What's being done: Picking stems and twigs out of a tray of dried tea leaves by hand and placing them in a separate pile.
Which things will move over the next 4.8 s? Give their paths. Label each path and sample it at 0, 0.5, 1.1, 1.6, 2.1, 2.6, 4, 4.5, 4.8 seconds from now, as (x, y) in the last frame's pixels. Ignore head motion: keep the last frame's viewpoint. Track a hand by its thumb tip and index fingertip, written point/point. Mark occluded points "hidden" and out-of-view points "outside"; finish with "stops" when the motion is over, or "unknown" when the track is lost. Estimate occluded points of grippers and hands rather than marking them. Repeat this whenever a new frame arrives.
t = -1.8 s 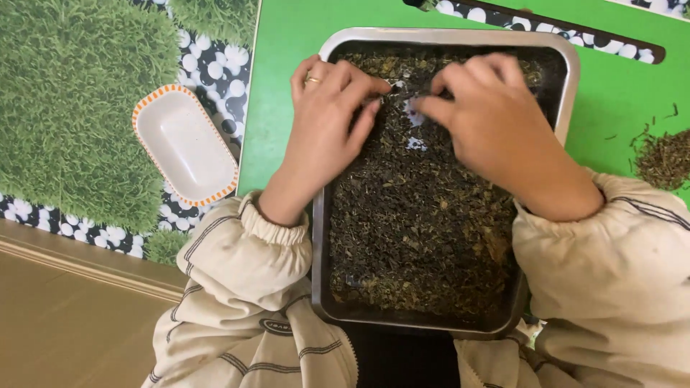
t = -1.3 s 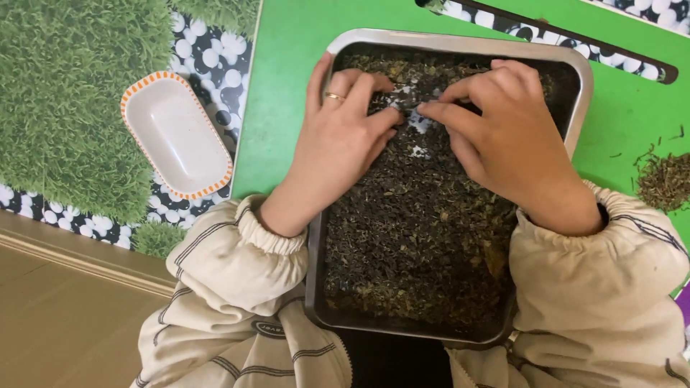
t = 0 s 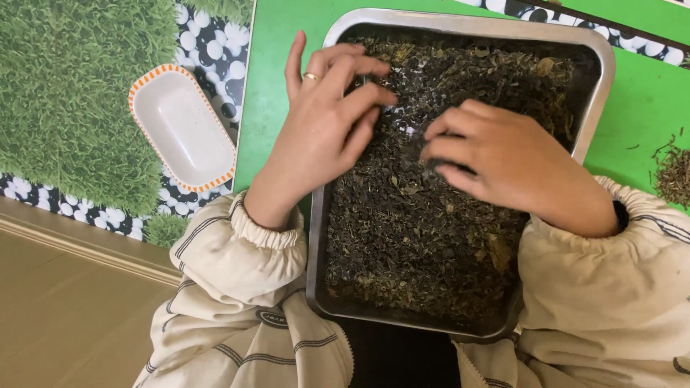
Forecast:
small tea stem: hidden hidden hidden hidden hidden hidden (420, 139) outside outside
left hand: (372, 110)/(387, 107) (376, 146)/(379, 138) (381, 119)/(382, 116) (377, 108)/(375, 107) (378, 109)/(376, 111) (382, 108)/(378, 107) (410, 137)/(404, 131) (392, 102)/(389, 104) (347, 61)/(336, 42)
right hand: (444, 169)/(431, 152) (456, 114)/(445, 102) (434, 137)/(419, 119) (412, 140)/(412, 139) (421, 143)/(417, 133) (407, 136)/(415, 136) (430, 151)/(428, 148) outside outside

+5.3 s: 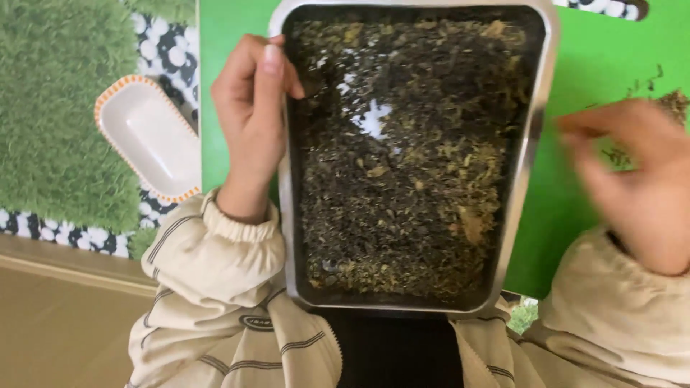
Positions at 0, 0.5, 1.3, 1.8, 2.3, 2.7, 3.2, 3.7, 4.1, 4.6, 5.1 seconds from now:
left hand: (274, 51)/(286, 77) (296, 72)/(291, 113) (324, 87)/(304, 122) (329, 84)/(309, 118) (329, 84)/(312, 115) (329, 82)/(311, 114) (333, 85)/(310, 117) (335, 82)/(314, 115) (338, 82)/(316, 113) (320, 95)/(311, 117) (315, 94)/(310, 117)
right hand: (572, 142)/(571, 122) (414, 159)/(413, 153) (401, 187)/(378, 179) (410, 174)/(400, 167) (412, 206)/(364, 200) (373, 202)/(375, 199) (371, 212)/(358, 203) (419, 166)/(408, 150) (369, 224)/(344, 208) (350, 218)/(337, 213) (366, 210)/(361, 204)

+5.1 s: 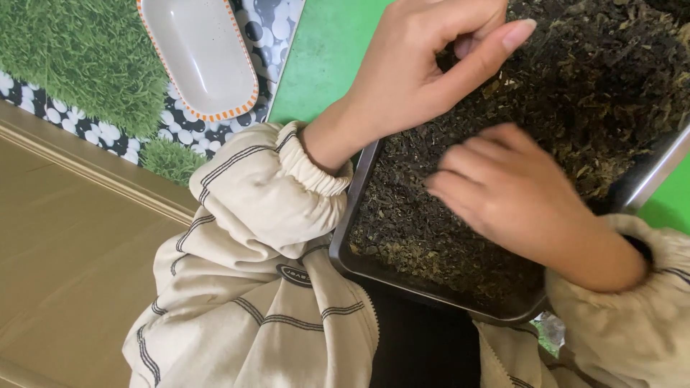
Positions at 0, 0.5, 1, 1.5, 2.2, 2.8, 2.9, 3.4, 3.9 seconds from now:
small tea stem: hidden (525, 219) (687, 200) hidden hidden hidden hidden hidden hidden
thin brown tea twig: hidden hidden hidden hidden hidden (590, 86) (596, 97) (577, 127) (556, 146)
left hand: (519, 30)/(477, 61) (532, 37)/(475, 69) (506, 58)/(473, 70) (506, 66)/(491, 65) (484, 74)/(481, 69) (485, 74)/(482, 68) (481, 72)/(481, 66) (465, 5)/outside outside
right hand: (440, 191)/(438, 183) (531, 231)/(550, 214) outside outside (574, 85)/(567, 77) (599, 89)/(598, 87) (597, 101)/(598, 96) (578, 132)/(575, 132) (554, 154)/(553, 150)

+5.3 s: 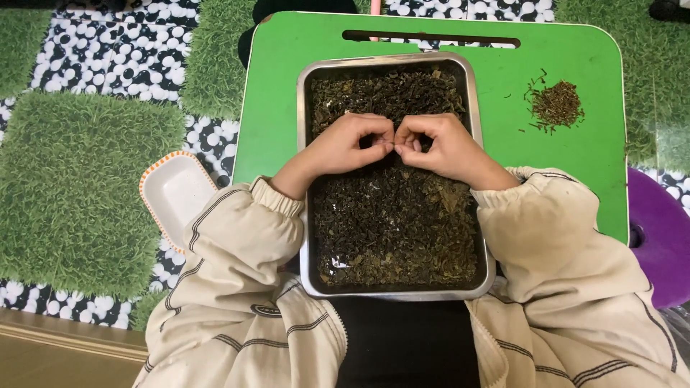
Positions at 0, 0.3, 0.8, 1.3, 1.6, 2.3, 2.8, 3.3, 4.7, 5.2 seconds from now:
thin brown tea twig: (394, 144) (393, 150) (393, 150) (394, 142) (395, 147) (545, 97) hidden hidden hidden hidden
left hand: (386, 148)/(381, 153) (384, 151)/(379, 156) (386, 152)/(380, 158) (387, 148)/(382, 153) (384, 151)/(379, 155) (386, 144)/(372, 146) (380, 148)/(395, 141) (373, 120)/(377, 120) (377, 132)/(375, 130) (362, 120)/(376, 111)
right hand: (400, 152)/(404, 153) (401, 154)/(404, 156) (401, 153)/(403, 155) (401, 141)/(401, 139) (402, 147)/(404, 148) (560, 99)/(555, 88) (456, 144)/(448, 120) (409, 142)/(394, 128) (427, 136)/(423, 134) (423, 155)/(405, 148)

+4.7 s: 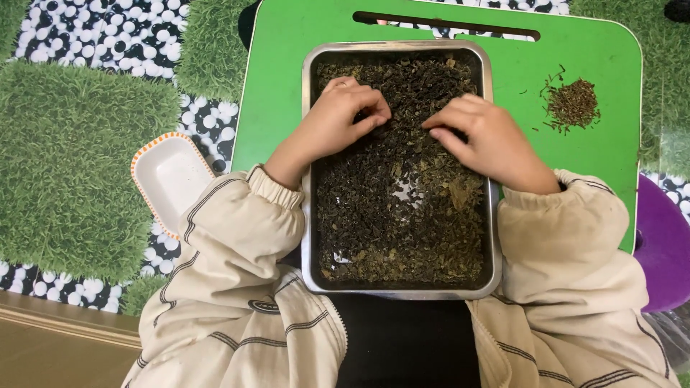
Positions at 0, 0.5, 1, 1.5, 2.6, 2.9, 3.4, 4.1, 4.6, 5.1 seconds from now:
dried tea leaf with stem: hidden hidden hidden hidden hidden hidden hidden (392, 127) (405, 149) (406, 147)
left hand: (384, 124)/(382, 121) (368, 110)/(384, 102) (367, 123)/(373, 121) (363, 90)/(367, 81) (344, 98)/(350, 88) (341, 127)/(346, 116) (347, 113)/(346, 102) (387, 123)/(386, 123) (400, 147)/(405, 142) (395, 148)/(396, 146)
right hand: (435, 130)/(431, 128) (430, 150)/(412, 141) (439, 138)/(434, 134) (441, 131)/(432, 122) (440, 132)/(434, 123) (440, 133)/(433, 124) (441, 135)/(433, 126) (430, 138)/(424, 131) (414, 153)/(413, 148) (416, 146)/(418, 149)

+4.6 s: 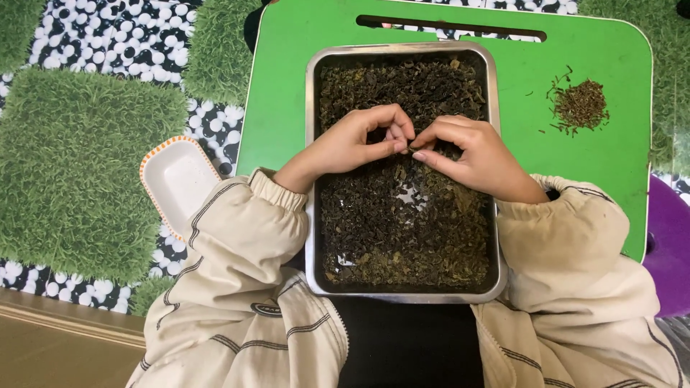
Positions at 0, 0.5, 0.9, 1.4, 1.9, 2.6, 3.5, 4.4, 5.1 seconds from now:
left hand: (405, 146)/(409, 141) (400, 147)/(401, 146) (402, 147)/(396, 148) (401, 151)/(393, 153) (392, 155)/(392, 152) (398, 150)/(399, 152) (394, 149)/(388, 157) (396, 148)/(385, 154) (395, 130)/(382, 134)
right hand: (420, 152)/(418, 147) (421, 146)/(423, 148) (413, 158)/(416, 148) (412, 158)/(416, 144) (418, 157)/(417, 145) (421, 162)/(423, 137) (417, 156)/(417, 138) (422, 159)/(422, 143) (437, 233)/(398, 192)

